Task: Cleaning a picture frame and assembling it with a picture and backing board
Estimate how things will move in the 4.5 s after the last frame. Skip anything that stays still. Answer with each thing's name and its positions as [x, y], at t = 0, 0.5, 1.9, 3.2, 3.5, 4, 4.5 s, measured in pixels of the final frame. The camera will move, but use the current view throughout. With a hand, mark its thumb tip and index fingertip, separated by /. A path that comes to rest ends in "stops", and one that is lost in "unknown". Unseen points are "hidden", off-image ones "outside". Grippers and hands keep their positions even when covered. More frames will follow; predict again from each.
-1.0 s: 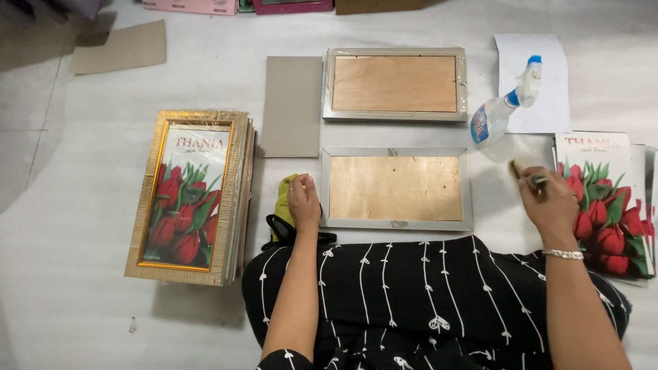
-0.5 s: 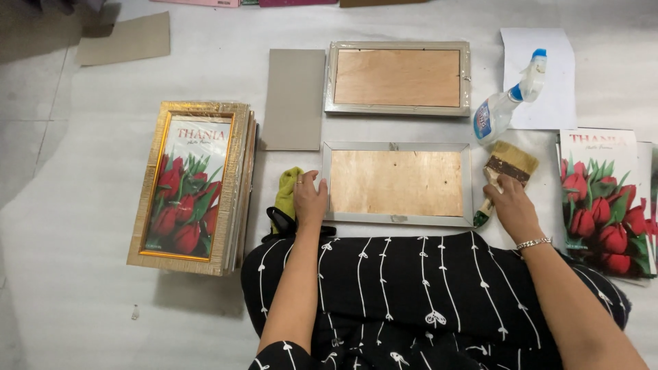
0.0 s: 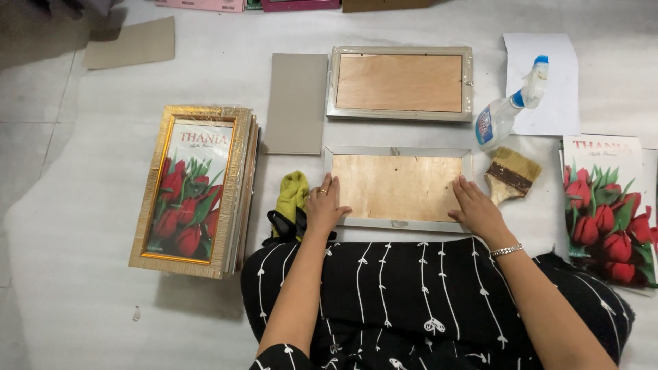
gold picture frame with tulip print: [398, 189] [398, 190] [413, 172] [402, 181] stops
left hand: [350, 209]/[336, 180] [349, 211]/[336, 180] [338, 177]/[317, 164] [322, 186]/[322, 185] [323, 177]/[320, 187] [324, 183]/[322, 187] [335, 190]/[325, 187]
right hand: [447, 216]/[455, 183] [451, 218]/[453, 184] [495, 160]/[503, 165] [489, 193]/[483, 195] [479, 191]/[466, 196] [476, 188]/[465, 196] [468, 200]/[476, 199]

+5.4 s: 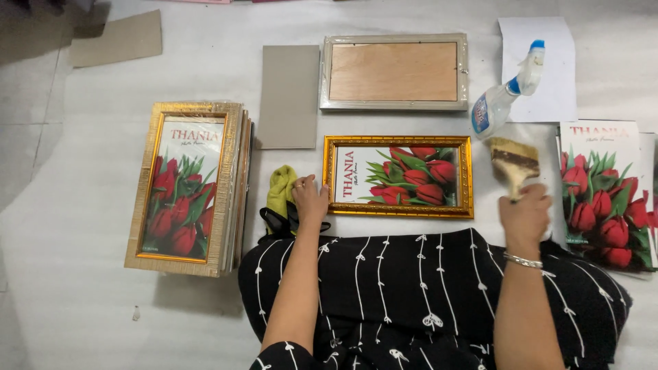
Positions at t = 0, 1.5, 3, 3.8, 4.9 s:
wide paintbrush: [515, 169] [467, 172] [363, 186] [347, 131] [459, 163]
left hand: [324, 187]/[314, 177] [328, 181]/[312, 173] [314, 170]/[315, 172] stops
right hand: [507, 201]/[527, 192] [465, 164]/[462, 160] [359, 175]/[357, 172] [349, 142]/[342, 130] [468, 159]/[462, 151]

